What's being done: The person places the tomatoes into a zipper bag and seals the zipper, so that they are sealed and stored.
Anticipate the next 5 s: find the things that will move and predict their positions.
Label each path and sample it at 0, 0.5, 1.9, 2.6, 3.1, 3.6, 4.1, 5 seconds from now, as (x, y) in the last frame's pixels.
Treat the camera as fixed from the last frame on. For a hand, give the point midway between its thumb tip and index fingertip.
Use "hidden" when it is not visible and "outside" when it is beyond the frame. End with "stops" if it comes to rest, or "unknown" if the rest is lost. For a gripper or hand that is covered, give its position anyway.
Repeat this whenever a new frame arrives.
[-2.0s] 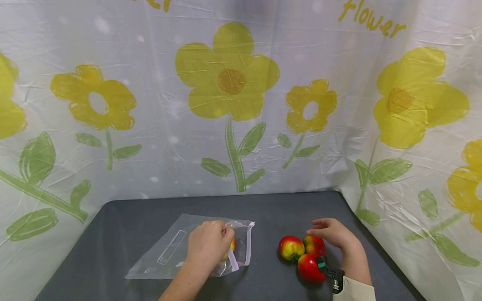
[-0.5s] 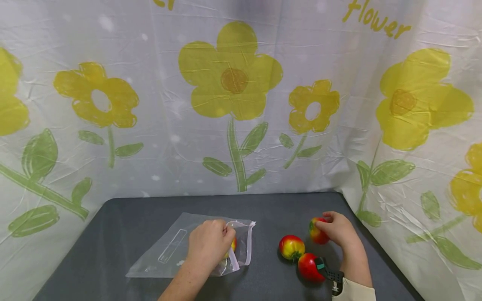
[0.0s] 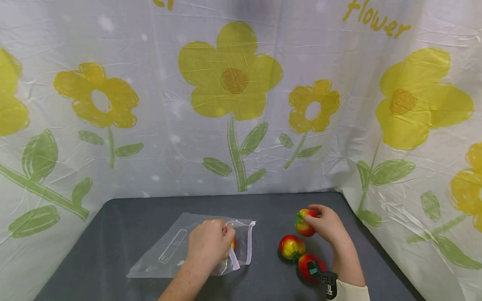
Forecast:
red and yellow tomato: (307, 222) (285, 223) (245, 244) (241, 247) (238, 249) (233, 248) (230, 247) (228, 247)
right hand: (301, 212) (280, 215) (242, 235) (238, 241) (234, 244) (228, 247) (222, 246) (230, 240)

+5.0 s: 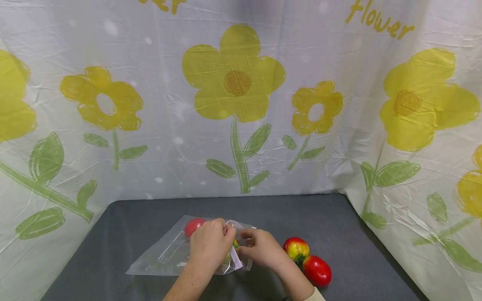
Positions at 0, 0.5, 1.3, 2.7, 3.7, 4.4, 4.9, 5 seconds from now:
red and yellow tomato: (296, 250) (296, 250) (296, 250) (300, 244) (298, 244) (289, 239) (272, 241) (269, 242)
right hand: (233, 242) (252, 229) (280, 229) (292, 236) (291, 236) (283, 232) (268, 235) (266, 236)

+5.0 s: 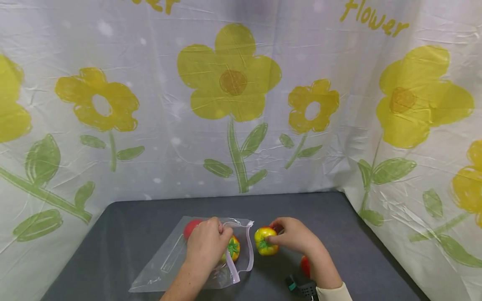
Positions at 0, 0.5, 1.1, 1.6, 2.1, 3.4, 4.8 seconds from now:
red and yellow tomato: (267, 241) (254, 247) (241, 252) (235, 253) (229, 251) stops
right hand: (264, 235) (251, 240) (238, 247) (229, 250) (220, 252) (224, 249) (278, 227)

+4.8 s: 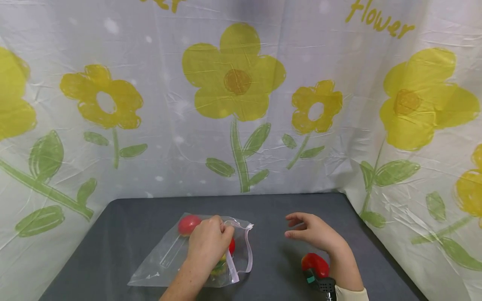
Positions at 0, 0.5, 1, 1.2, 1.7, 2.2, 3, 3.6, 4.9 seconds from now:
red and yellow tomato: (315, 267) (315, 267) (315, 267) (315, 267) (315, 267) (309, 259) (295, 241) (272, 243) (236, 252)
right hand: (280, 227) (302, 227) (306, 237) (305, 242) (305, 252) (302, 250) (290, 234) (270, 236) (230, 247)

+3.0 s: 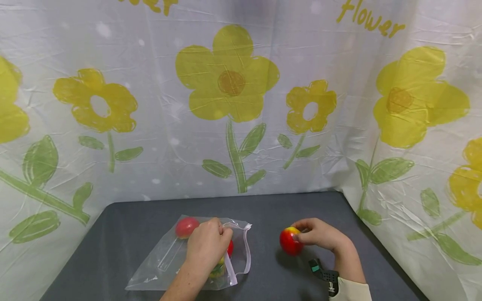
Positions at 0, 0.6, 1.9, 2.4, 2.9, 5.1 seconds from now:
red and yellow tomato: (228, 248) (228, 248) hidden hidden hidden (218, 245)
red and yellow tomato: (291, 241) (268, 243) (233, 253) (221, 257) (217, 267) (216, 270)
red and yellow tomato: (216, 268) (216, 268) (216, 268) hidden hidden (193, 263)
left hand: (217, 234) (215, 234) (217, 233) (215, 231) (215, 232) (224, 295)
right hand: (287, 233) (267, 236) (227, 248) (218, 254) (220, 261) (238, 228)

